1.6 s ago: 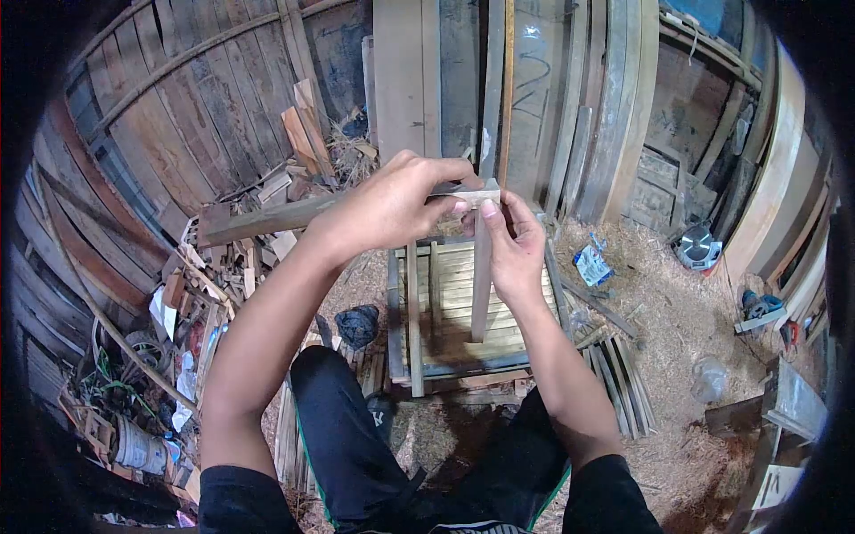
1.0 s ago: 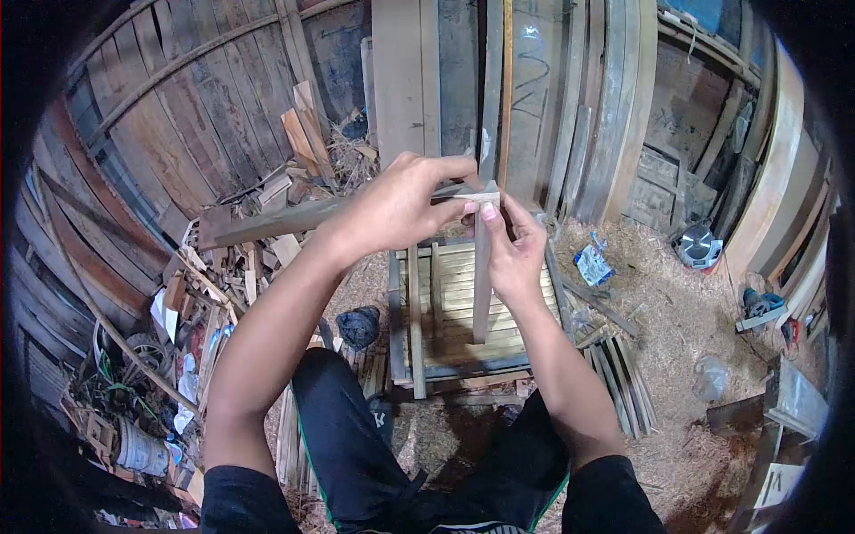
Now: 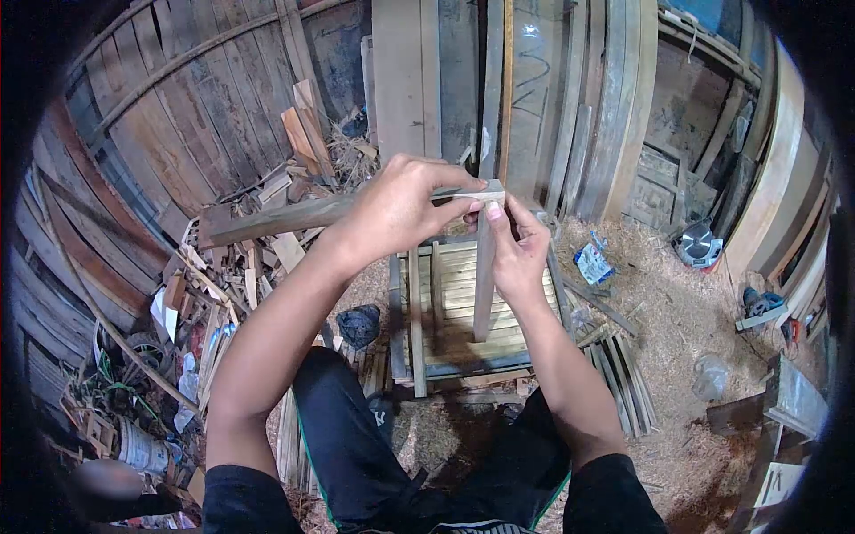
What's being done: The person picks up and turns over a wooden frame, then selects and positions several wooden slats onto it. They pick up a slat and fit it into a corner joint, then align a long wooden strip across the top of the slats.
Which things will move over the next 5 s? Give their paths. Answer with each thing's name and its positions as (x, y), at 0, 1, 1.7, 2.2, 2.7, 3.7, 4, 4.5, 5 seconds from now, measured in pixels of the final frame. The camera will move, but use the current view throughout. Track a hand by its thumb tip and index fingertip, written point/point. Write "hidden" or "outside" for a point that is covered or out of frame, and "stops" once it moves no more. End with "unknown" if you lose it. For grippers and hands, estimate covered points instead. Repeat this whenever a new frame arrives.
long weathered wooden strip: (323, 210) (329, 209) (330, 211) (327, 213) (330, 218) stops
right hand: (488, 203)/(478, 190) (498, 201)/(488, 186) (497, 207)/(496, 186) (497, 207)/(497, 182) (496, 204)/(491, 185) (499, 201)/(499, 182) (500, 203)/(496, 184) (508, 196)/(511, 167) (494, 205)/(497, 175)

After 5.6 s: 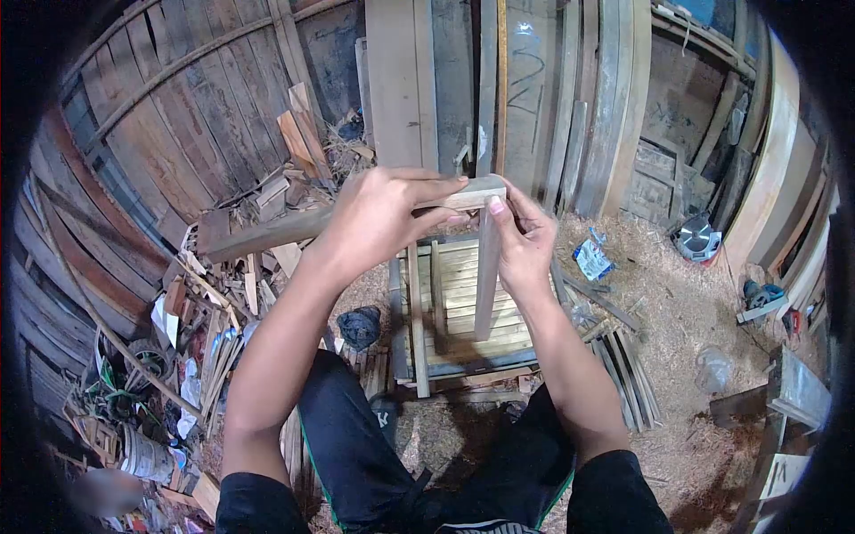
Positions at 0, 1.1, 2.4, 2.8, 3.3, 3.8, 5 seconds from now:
long weathered wooden strip: (321, 222) (341, 220) (346, 223) (344, 223) (345, 223) (348, 221) (345, 211)
left hand: (450, 219)/(461, 184) (394, 286)/(398, 278) (401, 282)/(405, 276) (397, 285)/(405, 277) (403, 286)/(408, 274) (404, 280)/(406, 269) (415, 276)/(415, 269)

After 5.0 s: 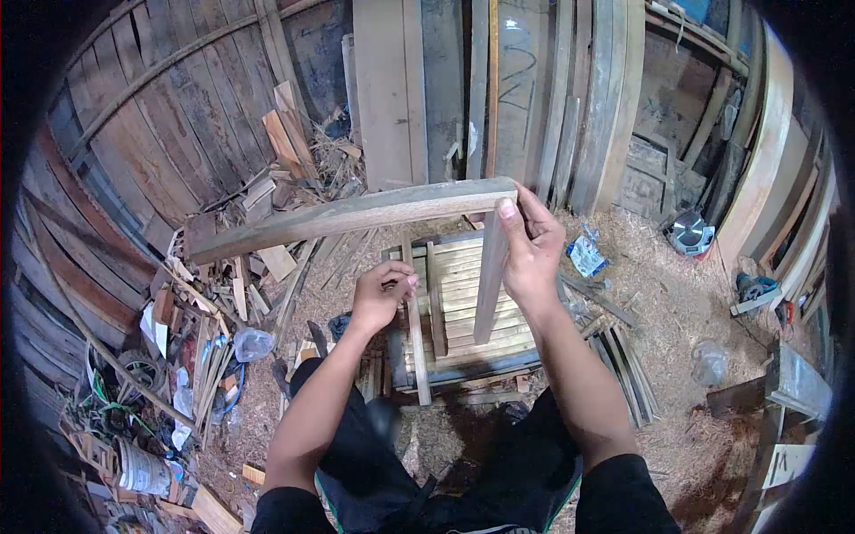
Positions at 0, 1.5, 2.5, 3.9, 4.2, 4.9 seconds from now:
small nail: (405, 282) (501, 180) (499, 184) hidden hidden hidden
left hand: (413, 280)/(412, 273) (502, 169)/(492, 161) (504, 173)/(496, 158) (493, 174)/(483, 169) (494, 173)/(485, 169) (500, 176)/(495, 169)

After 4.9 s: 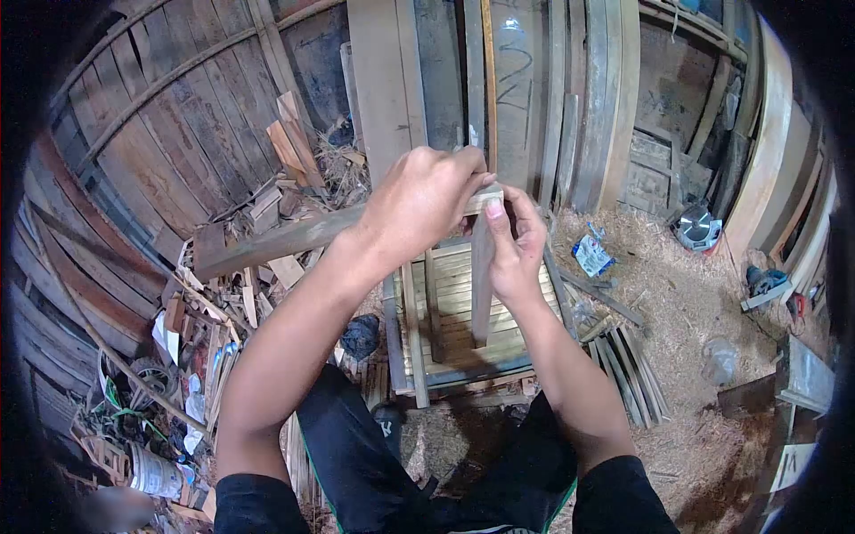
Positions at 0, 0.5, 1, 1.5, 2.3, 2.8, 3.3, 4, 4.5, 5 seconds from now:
long weathered wooden strip: (331, 226) (320, 240) (297, 244) (300, 242) (331, 232) (340, 227) stops
left hand: (476, 179)/(471, 173) (472, 183)/(472, 171) (462, 175)/(476, 165) (477, 187)/(493, 173) (490, 175)/(486, 164) (489, 175)/(487, 159) (483, 174)/(477, 161) (488, 171)/(483, 159) (491, 171)/(485, 164) (494, 177)/(488, 159)

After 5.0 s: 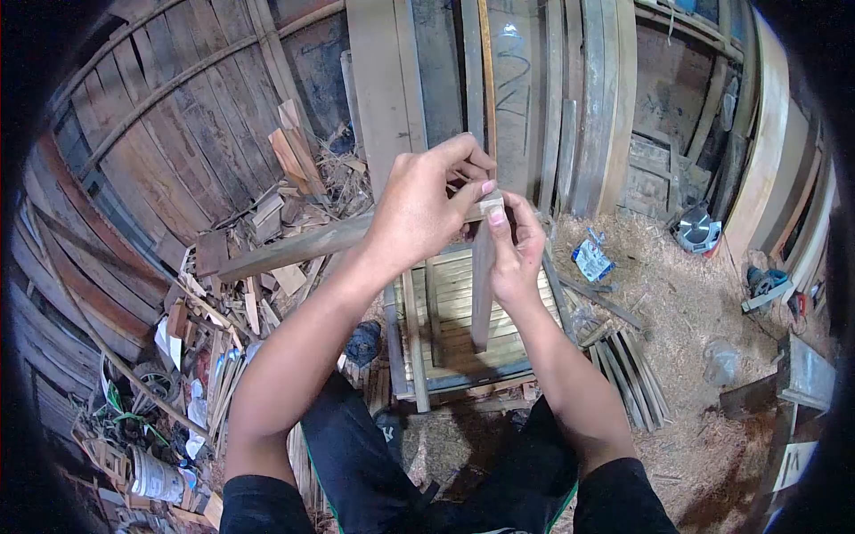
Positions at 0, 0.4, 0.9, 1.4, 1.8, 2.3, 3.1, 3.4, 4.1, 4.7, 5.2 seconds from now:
long weathered wooden strip: (341, 235) (330, 236) (326, 238) (326, 234) (328, 233) (327, 233) (313, 249) (290, 280) (395, 303) (329, 339) (343, 331)
pale wooden slat: (482, 288) (483, 287) (484, 288) (486, 288) (484, 289) (485, 290) (479, 286) (475, 295) (488, 321) (496, 324) (490, 315)
small nail: hidden (494, 179) (492, 178) (495, 179) (494, 179) (494, 181) (483, 174) (468, 158) hidden hidden hidden
left hand: (489, 185)/(483, 167) (483, 200)/(489, 167) (480, 209)/(492, 166) (482, 206)/(490, 168) (484, 207)/(491, 168) (485, 207)/(489, 168) (475, 204)/(482, 163) (461, 188)/(464, 149) (442, 268)/(445, 243) (445, 267)/(442, 245) (447, 269)/(442, 252)
right hand: (492, 206)/(484, 194) (496, 205)/(486, 191) (497, 205)/(486, 193) (499, 206)/(487, 194) (497, 207)/(486, 194) (497, 208)/(486, 194) (487, 210)/(483, 184) (479, 195)/(478, 174) (461, 239)/(458, 245) (467, 248)/(472, 247) (460, 248)/(459, 242)

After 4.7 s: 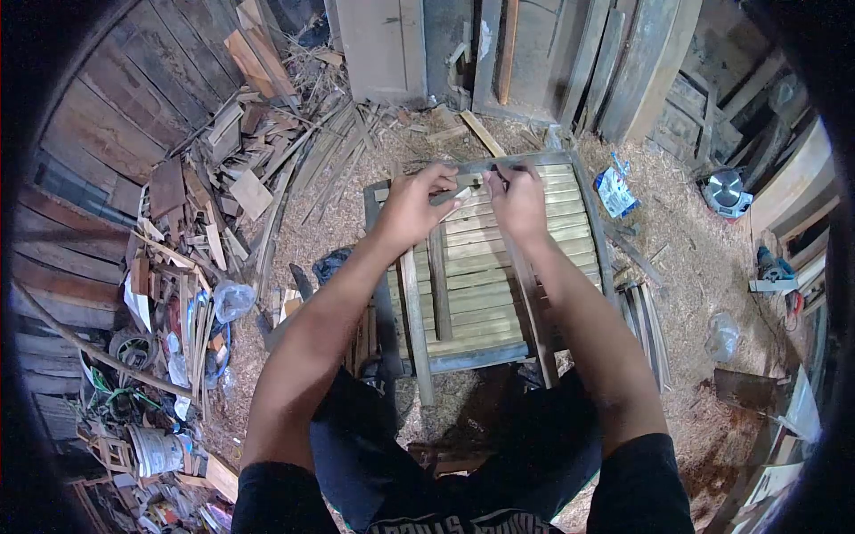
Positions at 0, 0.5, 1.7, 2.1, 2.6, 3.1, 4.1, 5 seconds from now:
long weathered wooden strip: (297, 320) (314, 303) (318, 302) (322, 300) (326, 296) (344, 274) (328, 285) (401, 216)
pale wooden slat: (528, 291) (524, 283) (522, 272) (522, 272) (522, 272) (522, 272) (533, 278) (582, 214)
wooden-handled hammer: (438, 267) (438, 267) (439, 245) (448, 241) (559, 230) (552, 225) (535, 228) (566, 243)
left hand: (461, 205)/(457, 171) (464, 207)/(457, 180) (459, 207)/(448, 177) (458, 207)/(448, 175) (461, 207)/(451, 175) (466, 200)/(457, 170) (461, 187)/(449, 163) (445, 152)/(428, 136)
right hand: (491, 175)/(497, 172) (483, 175)/(480, 166) (456, 174)/(449, 162) (469, 164)/(470, 157) (538, 147)/(535, 147) (536, 180)/(538, 165) (495, 225)/(508, 213) (511, 173)/(504, 148)

